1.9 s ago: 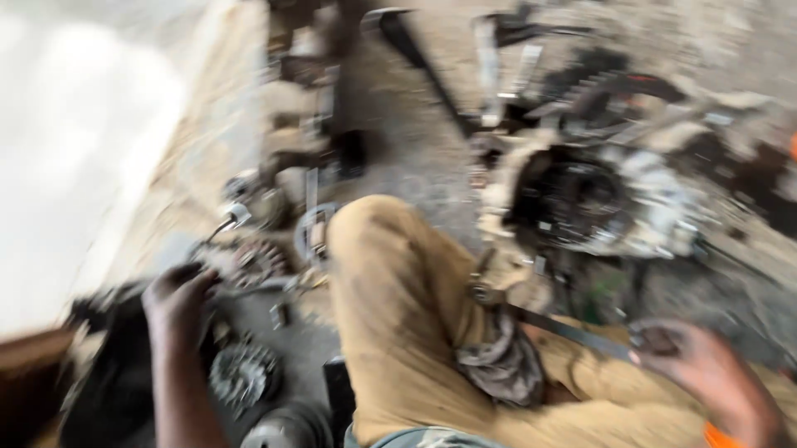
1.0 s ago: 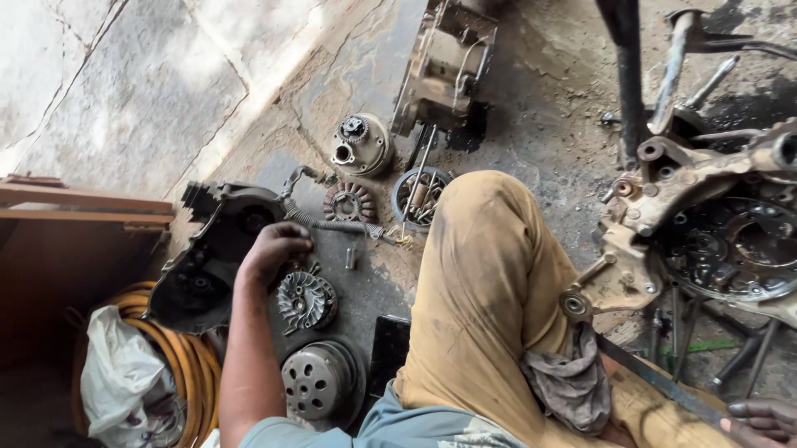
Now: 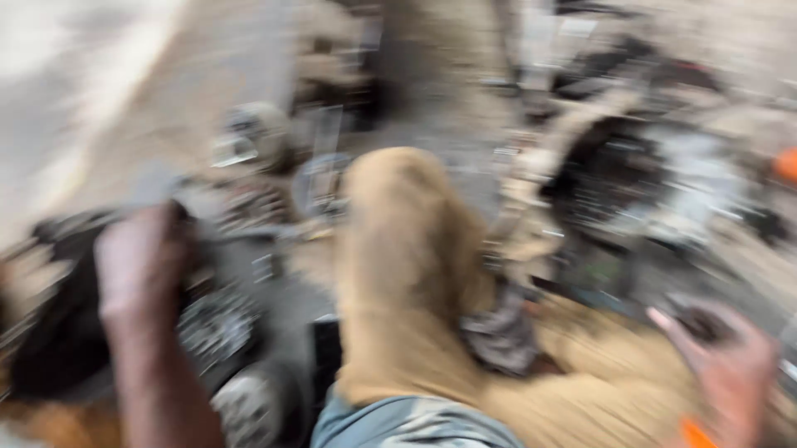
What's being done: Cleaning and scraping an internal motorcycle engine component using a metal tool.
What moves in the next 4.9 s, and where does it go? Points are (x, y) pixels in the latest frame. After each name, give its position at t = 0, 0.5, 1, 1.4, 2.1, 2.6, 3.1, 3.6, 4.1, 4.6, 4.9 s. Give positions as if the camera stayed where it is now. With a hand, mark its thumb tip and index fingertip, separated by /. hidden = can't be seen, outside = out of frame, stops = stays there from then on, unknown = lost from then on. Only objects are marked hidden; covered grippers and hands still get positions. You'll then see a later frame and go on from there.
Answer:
long flat metal scraper blade: (654, 316) outside (766, 255) (674, 213) (612, 274) (736, 212) (782, 213) (789, 213) (782, 231) (766, 239) (784, 176)
engine crankcase with attached black stand: (610, 180) (610, 180) (619, 168) (618, 155) stops
left hand: (184, 226)/(176, 226) outside (529, 60)/(519, 70) (550, 56)/(559, 80) (551, 58)/(562, 81) (558, 60)/(566, 82) (556, 58)/(565, 80) (556, 59)/(566, 80) (559, 58)/(566, 81) stops
right hand: (658, 317)/(676, 309) outside (714, 218)/(733, 213) (651, 199)/(668, 191) (595, 217)/(590, 243) (650, 195)/(665, 203) (645, 188)/(651, 184) (636, 183)/(641, 188) (637, 191)/(642, 197) (635, 179)/(639, 179) (615, 183)/(619, 180)

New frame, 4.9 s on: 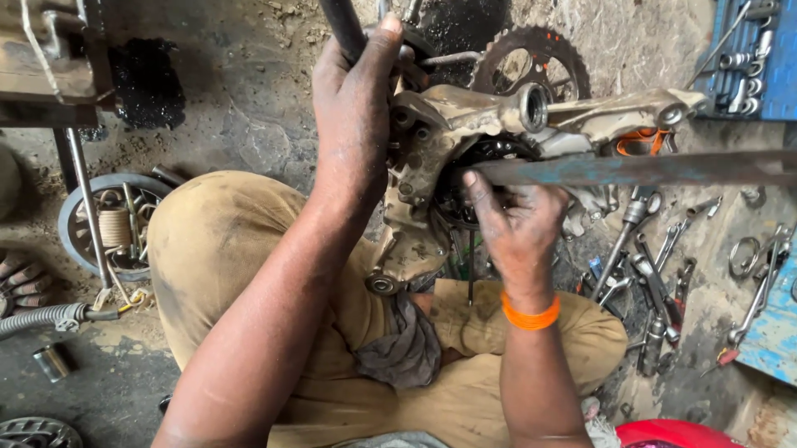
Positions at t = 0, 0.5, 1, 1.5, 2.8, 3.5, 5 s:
long flat metal scraper blade: (635, 171) (593, 169) (611, 155) (549, 134) (548, 235) (564, 315) (511, 317)
right hand: (476, 178)/(479, 172) (466, 187)/(470, 187) (464, 189)/(467, 190) (456, 199)/(460, 197) (468, 227)/(478, 224) (517, 241)/(523, 225) (479, 245)/(478, 236)

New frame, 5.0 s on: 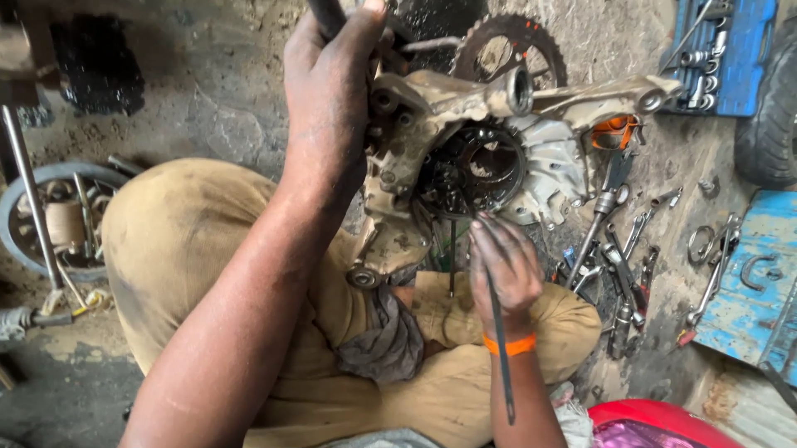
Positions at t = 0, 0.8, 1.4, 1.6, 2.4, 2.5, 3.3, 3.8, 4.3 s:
long flat metal scraper blade: (496, 305) (479, 310) (480, 305) (490, 316) (524, 309) (597, 292) (576, 306) (558, 311) (554, 276)
engine crankcase with attached black stand: (458, 149) (460, 147) (471, 144) (471, 147) (481, 149) stops
left hand: (369, 11)/(381, 32) (365, 8)/(378, 27) outside/(387, 14) (375, 4)/(388, 28) (382, 6)/(392, 24) (384, 5)/(393, 22) outside/(398, 29) outside/(396, 24) outside/(392, 23)
right hand: (462, 234)/(462, 224) (465, 234)/(467, 225) (473, 235)/(474, 227) (475, 234)/(477, 226) (518, 223)/(529, 219) (526, 221)/(539, 221) (527, 210)/(540, 211) (530, 212)/(535, 219) (537, 211)/(545, 209)

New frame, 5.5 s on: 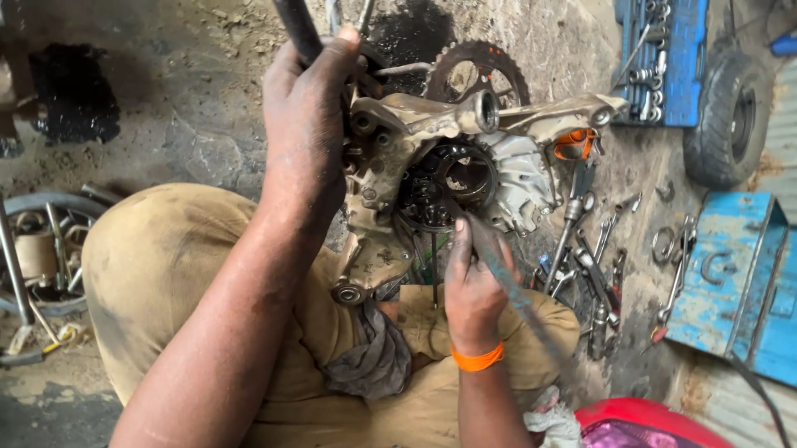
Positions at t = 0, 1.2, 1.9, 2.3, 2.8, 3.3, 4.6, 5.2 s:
long flat metal scraper blade: (514, 295) (545, 284) (488, 278) (527, 289) (531, 314) (557, 306) (554, 310) (489, 262)
right hand: (479, 224)/(480, 226) (482, 223)/(482, 220) (480, 227)/(481, 231) (481, 224)/(482, 222) (479, 226)/(479, 224) (481, 222)/(475, 231) (474, 235)/(465, 254) (470, 215)/(472, 211)

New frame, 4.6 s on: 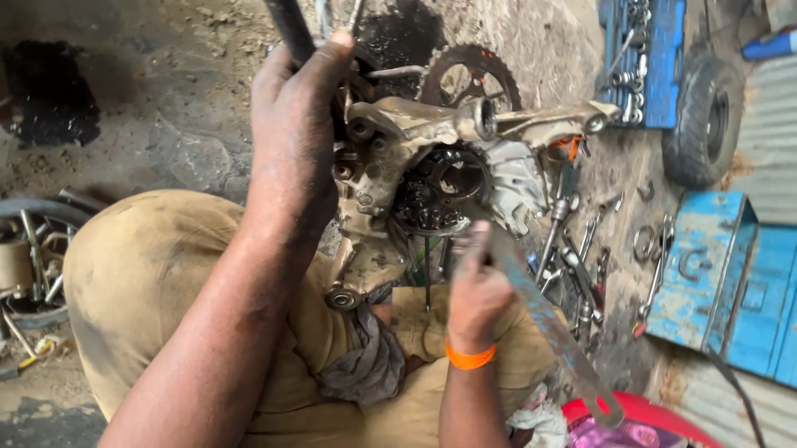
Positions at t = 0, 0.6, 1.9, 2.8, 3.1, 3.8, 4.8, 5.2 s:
long flat metal scraper blade: (543, 314) (482, 267) (581, 273) (581, 275) (561, 280) (572, 273) (553, 277) (544, 290)
right hand: (466, 240)/(456, 258) (464, 220)/(465, 217) (491, 191)/(492, 187) (491, 186)/(488, 185) (493, 184)/(489, 185) (484, 187)/(474, 202) (470, 191)/(471, 193) (466, 194)/(466, 195)

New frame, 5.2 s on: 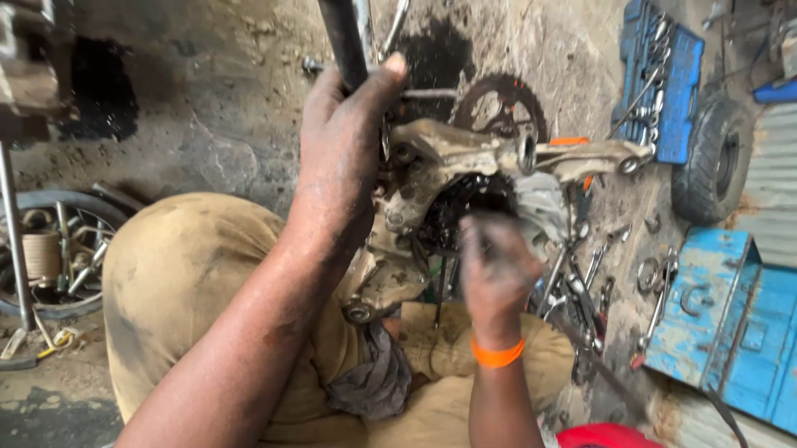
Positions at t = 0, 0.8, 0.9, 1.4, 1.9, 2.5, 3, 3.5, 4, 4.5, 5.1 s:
long flat metal scraper blade: (554, 317) (616, 273) (614, 275) (600, 250) (622, 266) (625, 260) (582, 220) (607, 237) (574, 223) (577, 221) (627, 248)
left hand: (392, 70)/(394, 85) (386, 72)/(391, 82) (385, 70)/(390, 79) (382, 70)/(387, 77) (383, 70)/(385, 81) (363, 58)/(375, 89) (359, 55)/(375, 89) (367, 57)/(378, 92) (372, 57)/(382, 90) (371, 59)/(382, 82) (376, 61)/(381, 82)
right hand: (482, 219)/(481, 219) (486, 211)/(488, 206) (486, 210)/(491, 205) (481, 209)/(484, 203) (485, 208)/(486, 204) (487, 203)/(487, 206) (487, 201)/(487, 206) (482, 210)/(484, 207) (482, 219)/(487, 213) (475, 227)/(478, 219) (486, 212)/(493, 206)

